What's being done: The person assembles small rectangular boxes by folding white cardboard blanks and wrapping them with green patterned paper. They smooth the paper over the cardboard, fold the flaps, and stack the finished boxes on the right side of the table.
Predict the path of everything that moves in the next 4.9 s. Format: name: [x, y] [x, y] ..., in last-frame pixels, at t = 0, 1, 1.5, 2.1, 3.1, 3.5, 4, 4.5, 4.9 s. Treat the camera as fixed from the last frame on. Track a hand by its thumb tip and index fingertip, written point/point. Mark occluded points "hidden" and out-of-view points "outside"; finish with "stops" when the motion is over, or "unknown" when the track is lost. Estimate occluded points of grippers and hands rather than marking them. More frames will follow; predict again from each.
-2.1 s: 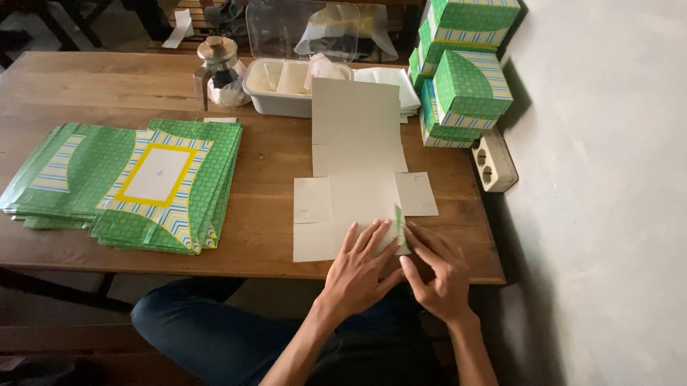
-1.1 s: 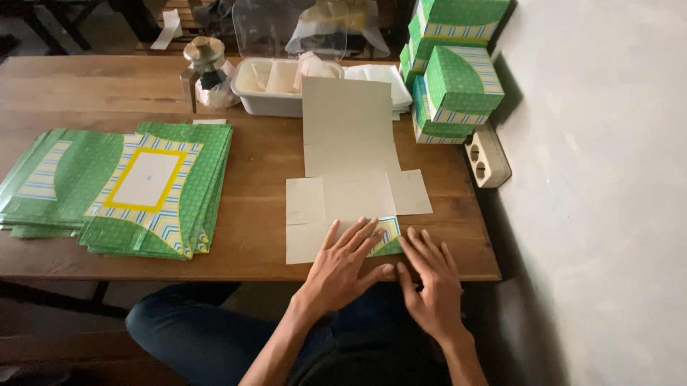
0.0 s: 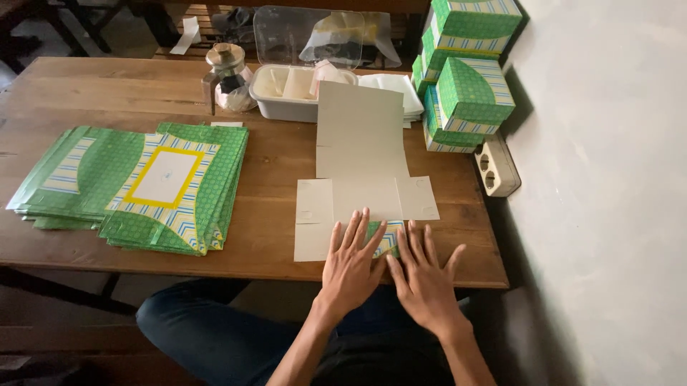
right hand: [388, 260]/[398, 227] [381, 242]/[395, 220] [389, 270]/[396, 235] [390, 255]/[398, 224] [396, 281]/[402, 245] [399, 282]/[404, 250] [396, 241]/[398, 213] [398, 268]/[398, 237] [388, 239]/[393, 209]

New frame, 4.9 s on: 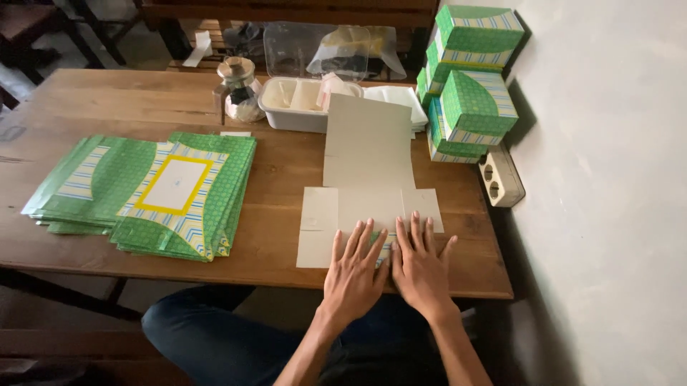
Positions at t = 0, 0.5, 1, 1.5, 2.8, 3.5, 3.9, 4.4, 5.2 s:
left hand: [387, 261]/[386, 230] [359, 263]/[350, 231] [320, 262]/[304, 232] [329, 264]/[307, 227] [341, 252]/[338, 225] [339, 252]/[328, 231] [355, 257]/[342, 228] [385, 277]/[361, 236] [367, 284]/[347, 249]
right hand: [392, 248]/[397, 218] [393, 248]/[399, 218] [393, 249]/[399, 219] [382, 254]/[384, 222] [374, 263]/[370, 233] [376, 261]/[370, 236] [376, 262]/[370, 238] [382, 260]/[379, 224] [372, 264]/[373, 234]

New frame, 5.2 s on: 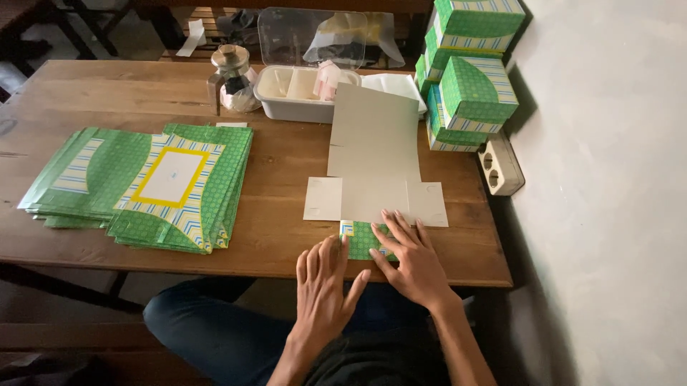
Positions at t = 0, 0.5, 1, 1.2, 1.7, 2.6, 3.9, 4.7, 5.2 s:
left hand: [366, 273]/[345, 239] [373, 242]/[349, 219] [362, 274]/[350, 242] [359, 276]/[348, 246] [355, 256]/[348, 232] [358, 282]/[349, 248] [355, 278]/[348, 250] [357, 251]/[348, 227] [354, 248]/[348, 220]

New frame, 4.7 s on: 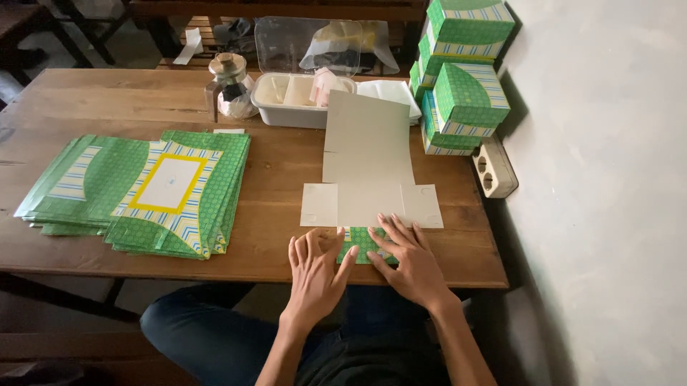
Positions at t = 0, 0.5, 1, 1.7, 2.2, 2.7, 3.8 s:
green patterned cardboard box blank with white inside: [369, 183] [372, 182] [371, 185] [376, 227] [370, 281] [366, 261] [351, 256]
left hand: [354, 253]/[345, 230] [351, 250]/[345, 224] [360, 279]/[344, 226] [330, 269]/[335, 234] [274, 257]/[303, 200] [268, 192]/[292, 183] [294, 224]/[272, 242]
right hand: [369, 255]/[369, 229] [368, 254]/[369, 229] [386, 269]/[382, 226] [430, 282]/[423, 268] [479, 214]/[468, 216] [453, 177]/[447, 166] [409, 184]/[407, 180]

